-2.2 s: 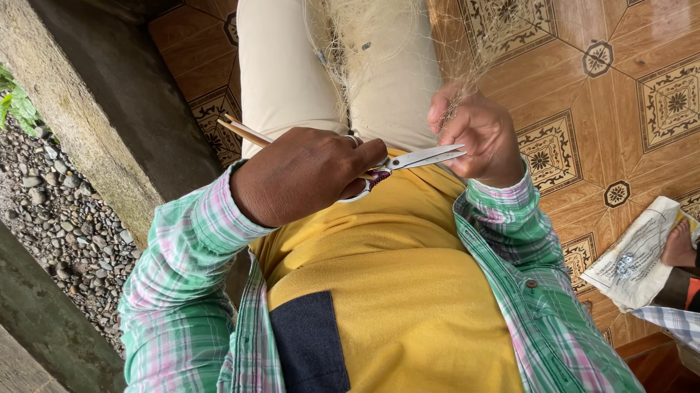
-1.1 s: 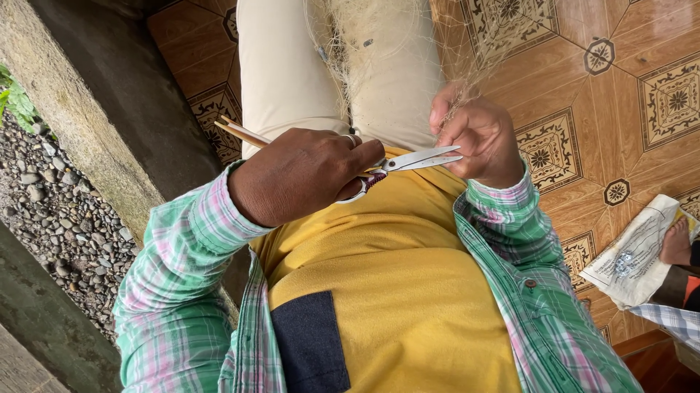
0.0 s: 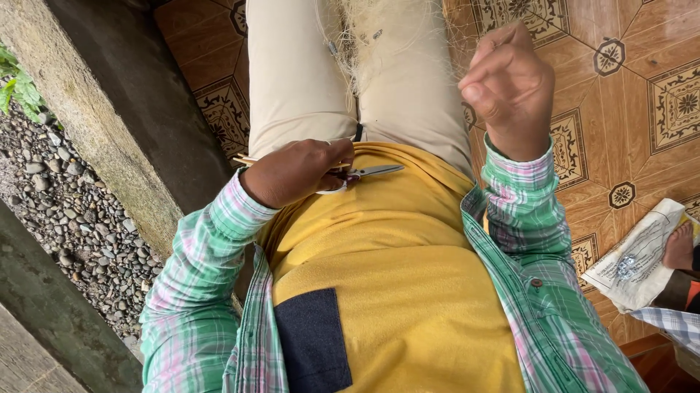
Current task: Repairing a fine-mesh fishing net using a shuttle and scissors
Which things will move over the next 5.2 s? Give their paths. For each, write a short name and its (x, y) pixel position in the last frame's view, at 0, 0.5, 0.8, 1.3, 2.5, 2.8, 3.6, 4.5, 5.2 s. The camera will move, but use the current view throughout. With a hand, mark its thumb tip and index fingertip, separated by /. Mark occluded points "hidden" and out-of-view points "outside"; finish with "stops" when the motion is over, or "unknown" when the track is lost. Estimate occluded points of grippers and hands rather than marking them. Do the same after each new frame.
metal scissors with purple and silver handles: (354, 174) (365, 169) stops
wooden netting shuttle: (249, 162) (273, 141) (270, 143) (335, 88) (273, 96) (296, 107) (323, 115) (333, 121) (335, 128)
fine-mesh fishing net: (399, 33) (389, 28) (390, 24) (385, 27) (391, 31) (385, 34) (393, 33) (394, 33) (401, 32)
left hand: (342, 188)/(345, 162) (349, 181)/(365, 156) (349, 170)/(351, 151) (384, 91)/(357, 76) (319, 70)/(315, 73) (337, 87)/(332, 87) (361, 104)/(360, 105) (371, 110)/(369, 113) (375, 121)/(371, 125)
right hand: (464, 84)/(469, 83) (458, 71)/(465, 71) (464, 71)/(468, 71) (471, 105)/(474, 105) (458, 78)/(469, 74) (440, 77)/(420, 102) (414, 88)/(451, 111) (436, 105)/(394, 109) (406, 100)/(382, 99)

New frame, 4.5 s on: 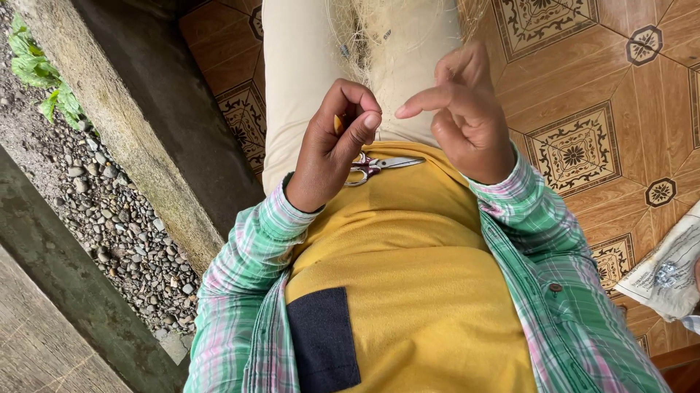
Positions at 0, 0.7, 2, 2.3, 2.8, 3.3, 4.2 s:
wooden netting shuttle: (338, 124) (340, 131) (317, 114) (342, 63) (321, 85) (322, 86) (321, 101)
fine-mesh fishing net: (396, 36) (403, 35) (392, 30) (392, 17) (400, 29) (401, 33) (394, 38)
left hand: (375, 113)/(373, 115) (378, 123)/(376, 127) (357, 97)/(349, 77) (399, 80)/(371, 22) (378, 82)/(356, 54) (357, 71)/(357, 71) (357, 85)/(355, 84)
right hand: (441, 105)/(399, 110) (409, 102)/(386, 101) (417, 109)/(416, 107) (441, 122)/(438, 122) (456, 128)/(452, 128) (469, 112)/(464, 113) (465, 110)/(462, 111)

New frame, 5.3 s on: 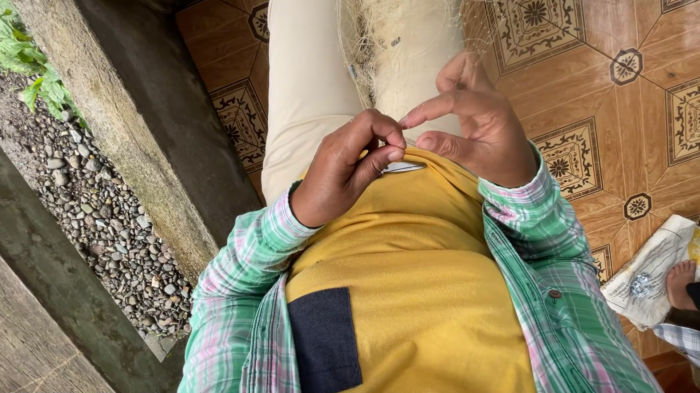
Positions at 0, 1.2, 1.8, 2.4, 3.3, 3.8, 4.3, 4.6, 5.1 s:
metal scissors with purple and silver handles: (392, 167) (392, 167) (385, 175) (423, 173) (426, 157) stops
wooden netting shuttle: hidden hidden (277, 168) (295, 165) (324, 160) stops
fine-mesh fishing net: (402, 38) (404, 51) (412, 42) (412, 27) (405, 31) stops
left hand: (398, 148)/(398, 148) (388, 138)/(380, 133) (364, 183)/(368, 168) (425, 200)/(418, 179) (412, 179)/(414, 152) (411, 180)/(412, 157) (411, 179)/(414, 158) (408, 176)/(414, 153) (405, 179)/(416, 149)
right hand: (419, 140)/(407, 120) (439, 133)/(439, 129) (476, 117)/(478, 114) (479, 109)/(483, 106) (476, 121)/(479, 122) (467, 132)/(471, 130) (465, 136)/(469, 134) stops

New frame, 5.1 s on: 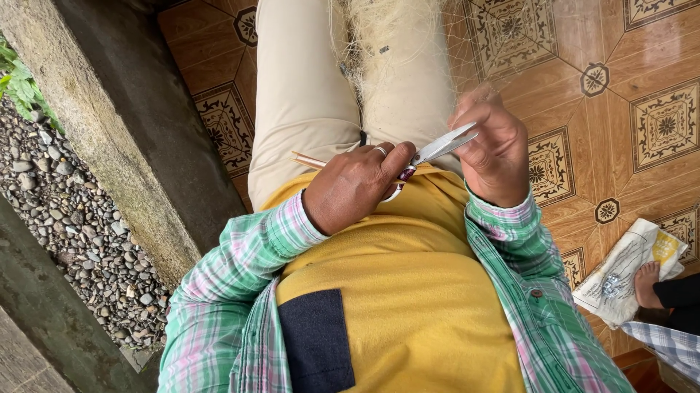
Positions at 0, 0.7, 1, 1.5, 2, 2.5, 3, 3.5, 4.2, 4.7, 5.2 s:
metal scissors with purple and silver handles: (416, 159) (383, 204) (366, 194) (378, 174) (385, 157) (379, 162) stops
wooden netting shuttle: (314, 162) (285, 169) (265, 166) (284, 156) (300, 133) (298, 137) (376, 82) (356, 66) (308, 94) (291, 104) (301, 99)
fine-mesh fishing net: (397, 39) (403, 47) (403, 47) (404, 48) (402, 45) (405, 41) (401, 33) (413, 37) (397, 44) stops
left hand: (396, 182)/(407, 153) (373, 215)/(381, 205) (350, 201)/(351, 193) (359, 175)/(361, 168) (379, 137)/(378, 140) (367, 146)/(368, 148) (429, 101)/(398, 73) (405, 59)/(395, 67) (338, 74)/(334, 86) (315, 83)/(314, 94) (324, 79)/(325, 91)
right hand: (451, 142)/(458, 141) (465, 113)/(466, 111) (459, 108)/(460, 108) (466, 97)/(465, 95) (465, 92)/(464, 92) (494, 79)/(487, 73) (512, 107)/(489, 116) (520, 106)/(500, 113) (466, 89)/(472, 97) (454, 86)/(429, 80) (460, 96)/(416, 83)

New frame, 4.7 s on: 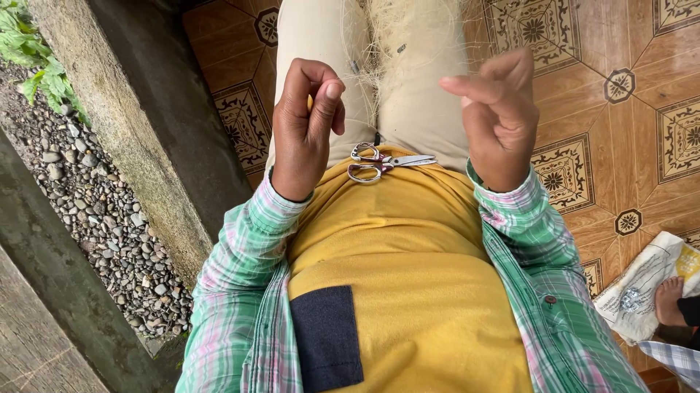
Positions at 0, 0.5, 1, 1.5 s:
wooden netting shuttle: (310, 103) (319, 98) stops
fine-mesh fishing net: (411, 42) (414, 45) (431, 33) (435, 40)
left hand: (334, 82)/(332, 94) (343, 78)/(343, 91) (349, 76)/(346, 90) (349, 79)/(345, 95)
right hand: (472, 88)/(446, 82) (477, 99)/(433, 85) (473, 103)/(438, 94) (462, 113)/(437, 105)

